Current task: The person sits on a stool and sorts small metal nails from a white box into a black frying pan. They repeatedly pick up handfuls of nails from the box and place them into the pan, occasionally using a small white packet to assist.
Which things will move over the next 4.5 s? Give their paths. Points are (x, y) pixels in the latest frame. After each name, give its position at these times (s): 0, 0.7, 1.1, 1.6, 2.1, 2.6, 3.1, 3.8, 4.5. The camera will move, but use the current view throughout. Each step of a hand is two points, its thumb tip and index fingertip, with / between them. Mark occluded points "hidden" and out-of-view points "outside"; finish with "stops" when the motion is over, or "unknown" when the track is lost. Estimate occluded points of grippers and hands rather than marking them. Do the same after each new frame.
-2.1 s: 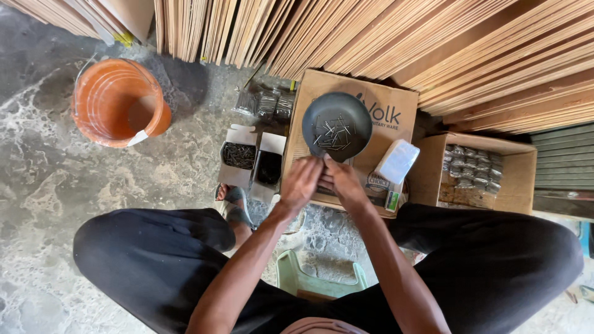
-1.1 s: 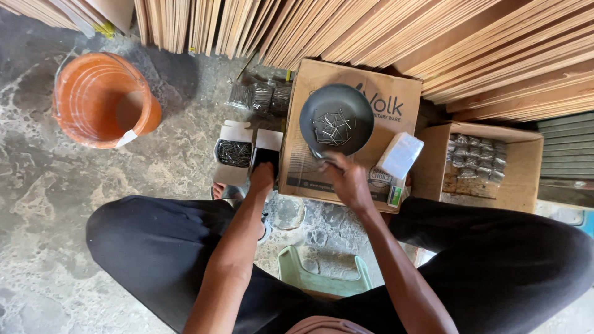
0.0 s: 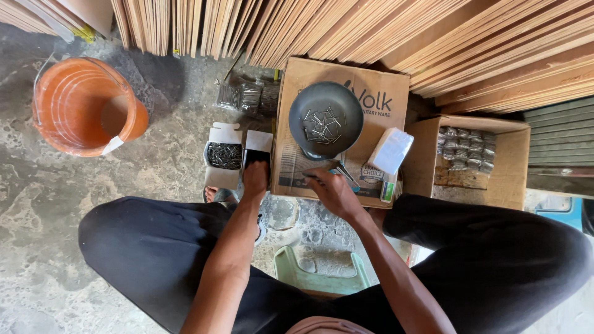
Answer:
left hand: (265, 170)/(266, 173) (324, 170)/(332, 161) (275, 159)/(281, 152) (260, 171)/(262, 169) (260, 172)/(264, 177) (261, 172)/(265, 176) (274, 157)/(273, 153) (276, 165)/(274, 150) (260, 175)/(264, 169)
right hand: (309, 183)/(303, 174) (334, 149)/(326, 151) (333, 148)/(340, 128) (305, 188)/(299, 174) (308, 182)/(301, 167) (306, 184)/(300, 173) (298, 184)/(294, 174) (330, 152)/(341, 135) (301, 186)/(295, 177)

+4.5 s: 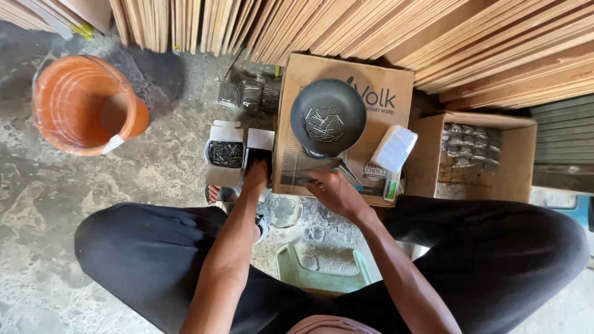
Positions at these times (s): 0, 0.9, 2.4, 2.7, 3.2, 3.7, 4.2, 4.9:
left hand: (263, 172)/(267, 165) (263, 171)/(269, 173) (324, 169)/(335, 155) (326, 157)/(324, 148) (263, 174)/(264, 167) (263, 168)/(270, 159) (268, 166)/(271, 164) (267, 160)/(266, 162)
right hand: (305, 185)/(299, 175) (310, 180)/(304, 170) (334, 149)/(322, 161) (350, 146)/(341, 145) (315, 169)/(310, 154) (298, 188)/(291, 179) (298, 184)/(293, 176) (302, 181)/(297, 173)

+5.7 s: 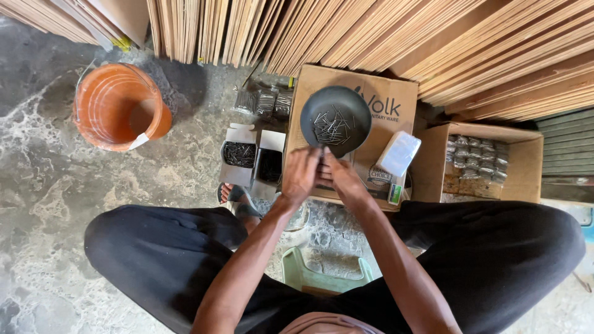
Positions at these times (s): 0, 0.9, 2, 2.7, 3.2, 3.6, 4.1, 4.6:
left hand: (317, 161)/(322, 148) (269, 177)/(271, 172) (274, 170)/(277, 174) (273, 170)/(278, 173) (273, 167)/(274, 164) (270, 149)/(275, 152) (325, 170)/(330, 165) (267, 171)/(268, 165)
right hand: (326, 148)/(311, 159) (318, 164)/(316, 154) (317, 174)/(312, 164) (316, 174)/(312, 164) (313, 174)/(311, 164) (311, 175)/(307, 165) (331, 152)/(327, 150) (348, 145)/(349, 136)

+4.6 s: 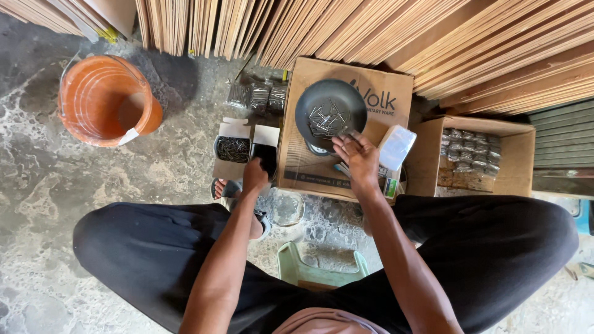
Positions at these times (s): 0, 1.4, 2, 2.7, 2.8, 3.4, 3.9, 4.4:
left hand: (263, 166)/(264, 160) (267, 166)/(270, 167) (265, 157)/(265, 151) (305, 156)/(307, 148) (300, 152)/(298, 146) (266, 161)/(266, 156) (268, 162)/(270, 158) (270, 159)/(272, 162)
right hand: (345, 140)/(346, 131) (312, 165)/(308, 156) (309, 163)/(304, 156) (313, 142)/(307, 144) (320, 138)/(316, 139) (316, 150)/(315, 145) (308, 162)/(305, 156) (311, 163)/(308, 157)

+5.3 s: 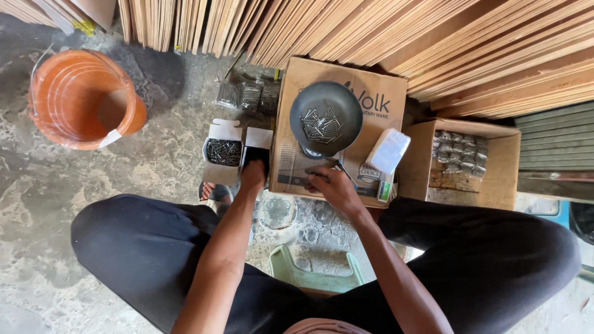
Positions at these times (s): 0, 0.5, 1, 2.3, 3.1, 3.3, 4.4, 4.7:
round black pan: (326, 117) (326, 117) (326, 117) (314, 127) (325, 123) (325, 124) (326, 120) (327, 119)
left hand: (258, 169)/(262, 171) (259, 166)/(264, 170) (260, 162)/(260, 162) (288, 148)/(292, 144) (265, 146)/(268, 146) (264, 155)/(265, 158) (262, 161)/(262, 160) (260, 171)/(262, 162)
right hand: (310, 178)/(308, 172) (315, 175)/(312, 167) (312, 176)/(309, 168) (340, 143)/(342, 137) (333, 155)/(335, 144) (337, 154)/(338, 148) (339, 146)/(349, 139) (331, 156)/(329, 153)

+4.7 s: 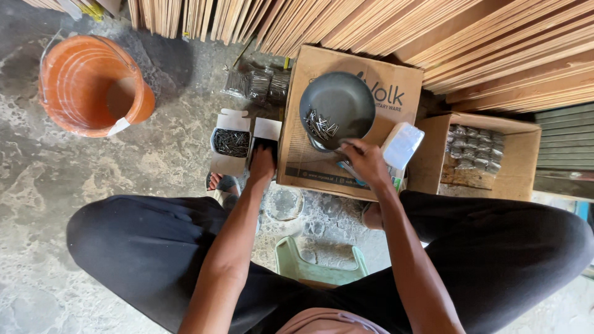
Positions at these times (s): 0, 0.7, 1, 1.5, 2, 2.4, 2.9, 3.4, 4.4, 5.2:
left hand: (269, 160)/(271, 151) (269, 159)/(272, 162) (267, 160)/(271, 163) (268, 157)/(273, 160) (271, 147)/(272, 145) (339, 149)/(343, 145) (274, 139)/(274, 137) (269, 160)/(270, 155) (267, 159)/(273, 161) (269, 151)/(267, 147)
right hand: (343, 147)/(341, 143) (317, 186)/(313, 177) (321, 183)/(317, 174) (323, 181)/(319, 173) (314, 187)/(314, 181) (344, 138)/(332, 143) (359, 134)/(356, 130) (373, 139)/(366, 142) (336, 167)/(331, 165) (340, 166)/(336, 163)

